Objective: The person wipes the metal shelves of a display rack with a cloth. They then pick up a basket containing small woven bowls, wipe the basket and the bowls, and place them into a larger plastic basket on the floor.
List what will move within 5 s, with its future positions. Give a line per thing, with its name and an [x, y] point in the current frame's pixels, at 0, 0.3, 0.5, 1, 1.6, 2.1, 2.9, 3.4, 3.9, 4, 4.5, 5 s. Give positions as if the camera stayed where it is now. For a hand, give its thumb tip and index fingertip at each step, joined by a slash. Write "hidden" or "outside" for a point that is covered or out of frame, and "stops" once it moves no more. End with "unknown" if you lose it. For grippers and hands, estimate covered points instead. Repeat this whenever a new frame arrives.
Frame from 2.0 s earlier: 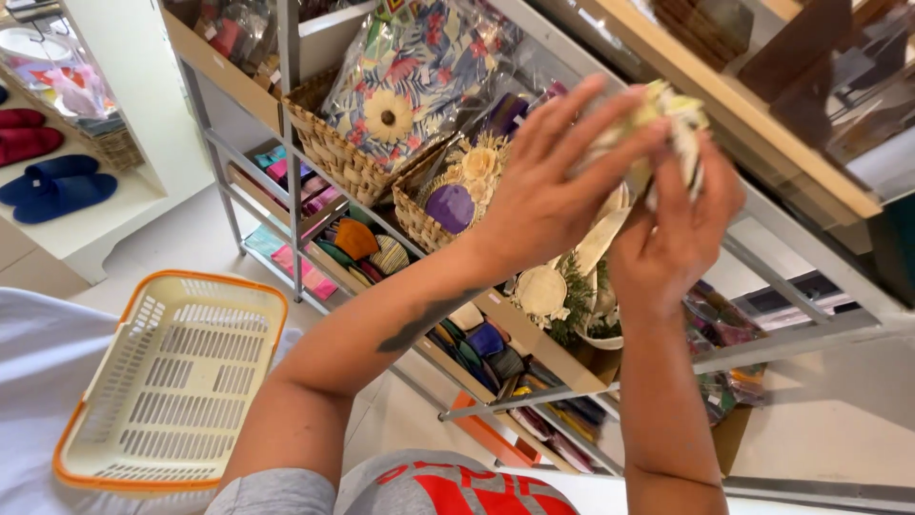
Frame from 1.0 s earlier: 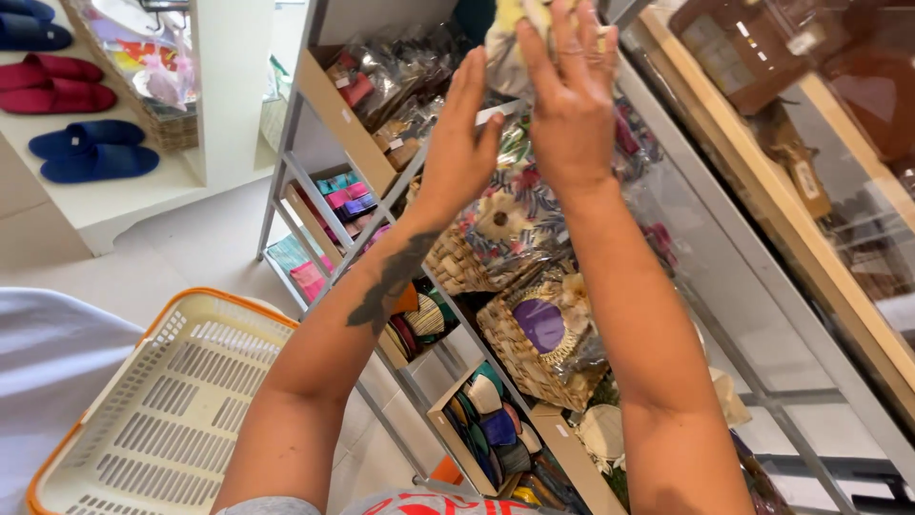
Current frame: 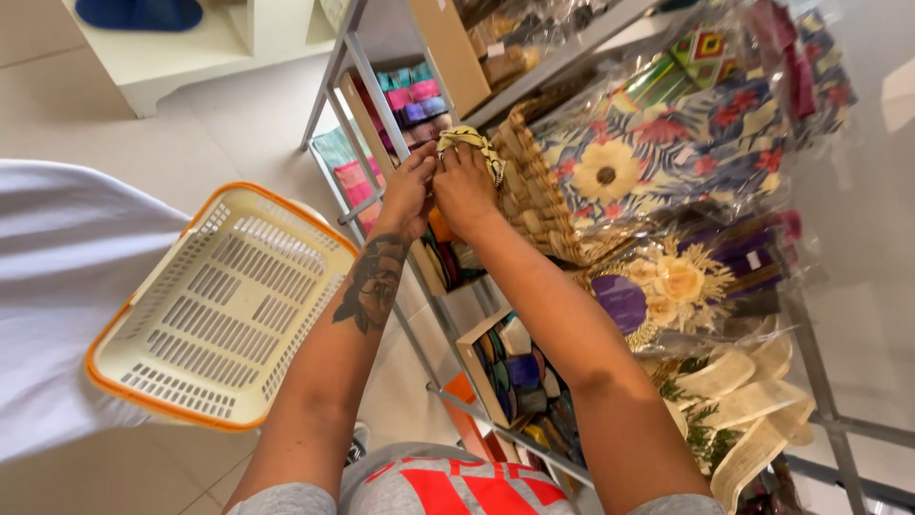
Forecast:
white and yellow cloth: [472, 147] [487, 197] [506, 252] [560, 387] [459, 499] [567, 493] [580, 492] [502, 498] outside outside outside outside
left hand: [429, 159]/[436, 143] [454, 193]/[468, 188] [475, 243]/[489, 239] [532, 375]/[538, 366] [458, 456]/[470, 458] [556, 457]/[543, 411] [579, 437]/[567, 402] [490, 475]/[504, 478] [402, 511]/[423, 510] [389, 509]/[416, 511] [396, 506]/[423, 514] [464, 511]/[482, 512]
right hand: [442, 184]/[442, 161] [456, 228]/[457, 203] [474, 279]/[476, 256] [534, 412]/[534, 394] outside/[470, 504] [580, 500]/[637, 485] [586, 500]/[639, 485] outside/[529, 514] outside outside outside outside

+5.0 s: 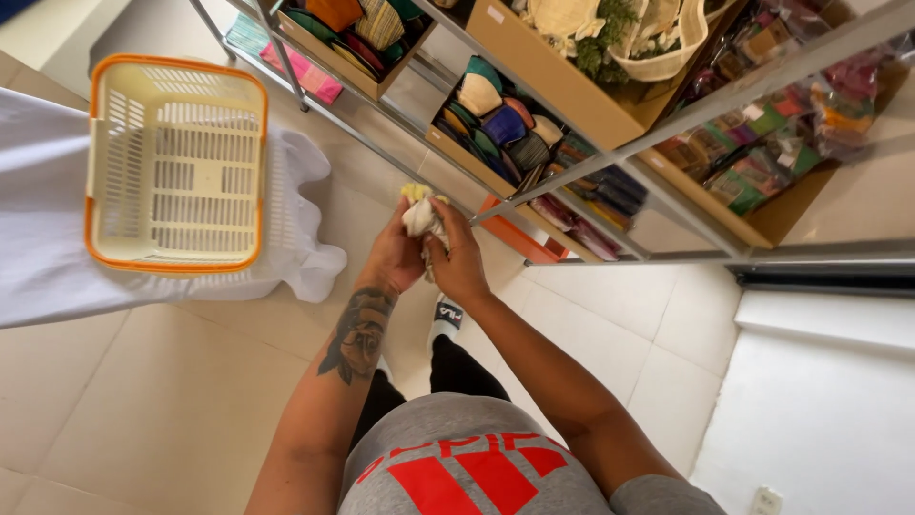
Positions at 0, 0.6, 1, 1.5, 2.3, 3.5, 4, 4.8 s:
white and yellow cloth: [420, 215] [477, 164] [479, 147] [483, 152] [464, 175] [323, 57] [208, 93] [160, 159]
cardboard box of woven pouches: [496, 129] [496, 129] [496, 129] [496, 129] [479, 117] [353, 92] [216, 104] [147, 155]
left hand: [402, 199]/[430, 200] [465, 163]/[482, 170] [458, 139]/[465, 145] [455, 146]/[457, 154] [459, 154]/[428, 160] [353, 188]/[334, 177] [251, 205]/[245, 203] [161, 233]/[157, 232]
right hand: [428, 235]/[433, 198] [476, 172]/[480, 146] [481, 155]/[484, 133] [488, 160]/[489, 140] [470, 182]/[461, 161] [356, 85]/[324, 57] [233, 100]/[204, 70] [174, 161]/[154, 143]

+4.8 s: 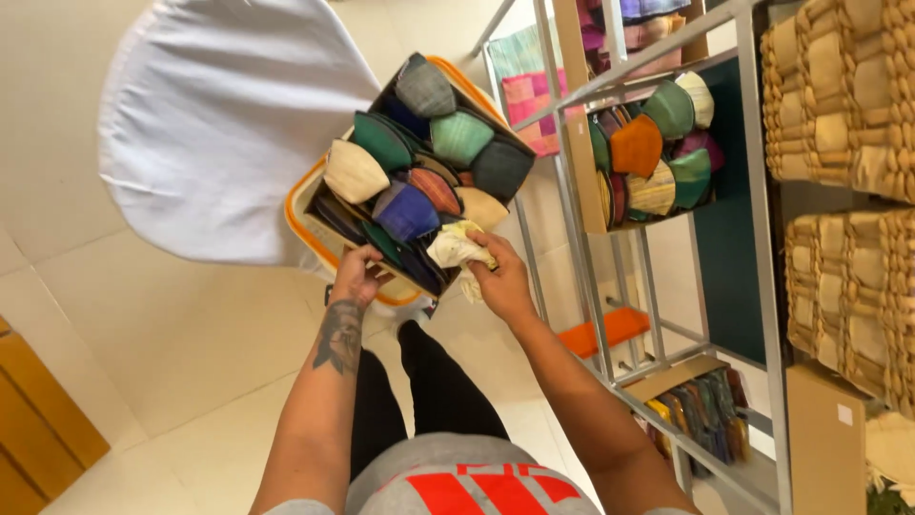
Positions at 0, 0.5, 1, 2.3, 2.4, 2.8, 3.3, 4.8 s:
white and yellow cloth: [460, 250] [454, 237] [449, 233] [464, 238] [462, 239] [465, 241] [503, 267] [443, 169]
cardboard box of woven pouches: [420, 176] [414, 170] [421, 163] [417, 191] [418, 192] [411, 204] [422, 198] [298, 177]
left hand: [375, 252]/[372, 246] [371, 242]/[352, 215] [373, 237]/[368, 226] [362, 277]/[365, 269] [360, 278]/[363, 272] [353, 291]/[353, 281] [377, 293]/[377, 290] [389, 214]/[367, 180]
right hand: [470, 262]/[468, 234] [460, 248]/[459, 221] [456, 243]/[454, 217] [472, 237]/[469, 218] [470, 238]/[467, 220] [477, 236]/[471, 222] [500, 253]/[508, 237] [445, 125]/[449, 111]

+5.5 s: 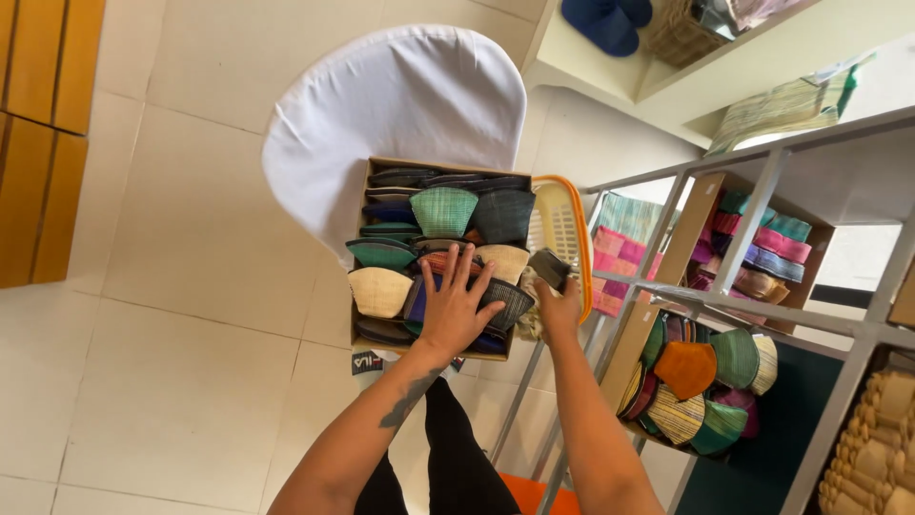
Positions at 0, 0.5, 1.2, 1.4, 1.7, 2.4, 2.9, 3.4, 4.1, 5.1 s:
white and yellow cloth: [530, 308] [485, 352] [501, 290] [435, 315] [477, 327] [352, 396] [375, 353] [450, 330] [396, 359] [484, 331]
cardboard box of woven pouches: [440, 257] [483, 353] stops
dark gray woven pouch: [549, 267] [475, 285] [438, 287] [425, 308] [443, 305] [410, 327] [386, 344] [389, 329] [386, 361] [435, 292]
left hand: [503, 304]/[492, 262] [471, 295]/[469, 250] [426, 293]/[433, 273] [424, 297]/[428, 267] [411, 294]/[419, 269] [383, 294]/[429, 286] [365, 288]/[410, 282] [362, 295]/[406, 279] [380, 303]/[414, 294] [410, 278]/[412, 264]
right hand: [538, 280]/[552, 273] [480, 324]/[502, 288] [502, 325]/[495, 293] [472, 343]/[436, 322] [487, 313]/[499, 275] [403, 413]/[349, 412] [424, 375]/[370, 365] [464, 363]/[429, 341] [422, 385]/[375, 367] [463, 315]/[479, 295]

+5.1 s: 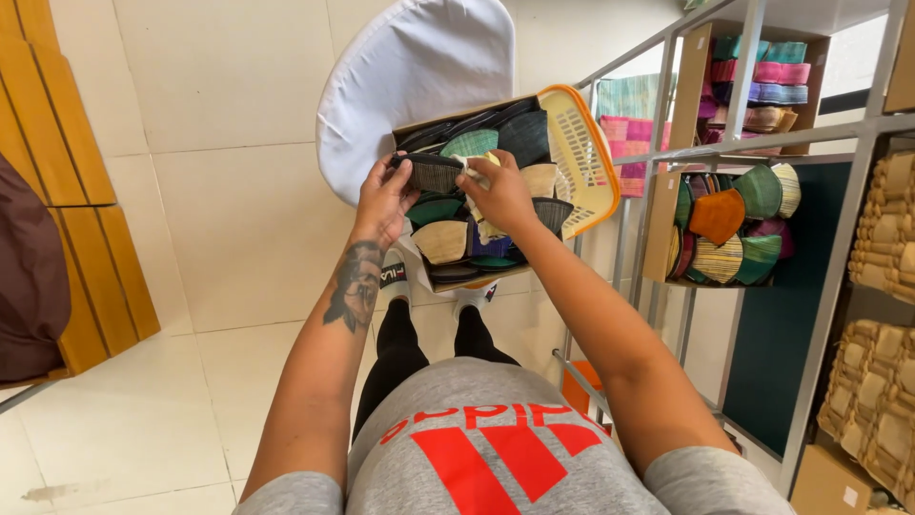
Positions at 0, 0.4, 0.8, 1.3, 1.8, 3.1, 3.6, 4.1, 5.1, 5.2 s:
white and yellow cloth: [482, 193] [490, 190] [495, 210] [494, 207] [509, 243] [522, 159] [522, 167] [515, 192] [517, 204] [521, 208]
dark gray woven pouch: [430, 175] [432, 174] [432, 171] [435, 164] [442, 168] hidden hidden [456, 177] [448, 189] [448, 189]
light green woven pouch: [470, 146] [470, 146] [470, 146] [492, 149] [511, 180] [478, 175] [489, 171] [517, 161] stops
left hand: [405, 164]/[404, 155] [405, 172]/[406, 168] [409, 175]/[399, 172] [420, 183]/[382, 167] [421, 195]/[393, 170] [448, 185]/[445, 165] [458, 182]/[458, 161] [432, 203]/[412, 174] [415, 200]/[403, 173] [413, 203]/[399, 174]
right hand: [459, 181]/[470, 164] [478, 172]/[485, 155] [498, 166]/[510, 175] [499, 164]/[503, 168] [524, 197]/[510, 200] [524, 176]/[519, 149] [497, 173]/[507, 152] [501, 185]/[496, 171] [506, 183]/[503, 157] [513, 182]/[512, 157]

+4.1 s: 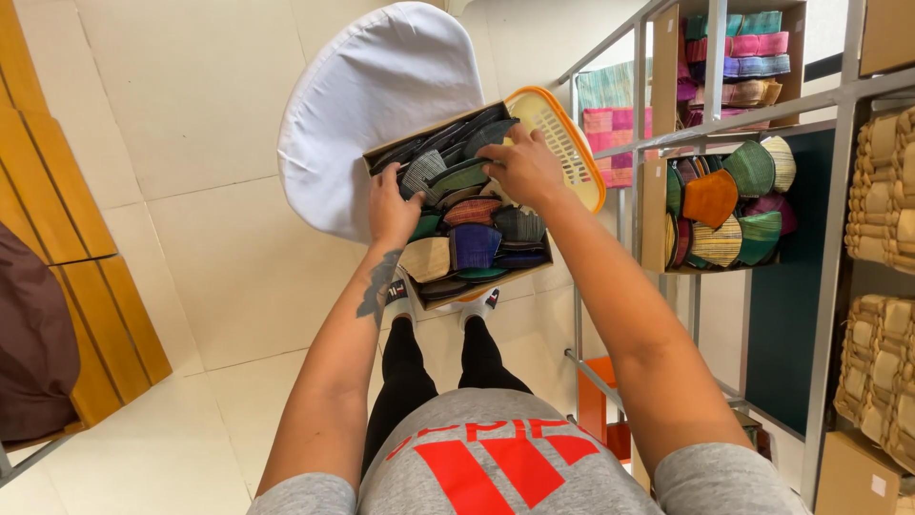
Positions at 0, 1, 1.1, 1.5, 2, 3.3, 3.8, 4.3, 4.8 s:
white and yellow cloth: [500, 179] [505, 190] [509, 195] [547, 207] [525, 218] [530, 208] [530, 213] [530, 213] [494, 181]
dark gray woven pouch: [422, 173] [413, 186] [413, 186] [414, 180] [422, 183] [401, 180] stops
blue woven pouch: [475, 246] [475, 246] [475, 246] [475, 246] [475, 246] [475, 246] [477, 226] [483, 213] [462, 199]
left hand: [419, 193]/[396, 164] [401, 191]/[386, 164] [399, 195]/[382, 166] [419, 189]/[401, 156] [416, 199]/[393, 166] [461, 223]/[457, 197] [451, 238]/[460, 206] [466, 222]/[462, 206] [449, 203]/[448, 189]
right hand: [485, 172]/[479, 157] [491, 169]/[487, 142] [499, 167]/[498, 140] [565, 157]/[555, 162] [527, 171]/[519, 179] [541, 197]/[543, 176] [542, 198]/[539, 177] [540, 192]/[531, 178] [497, 200]/[489, 173]

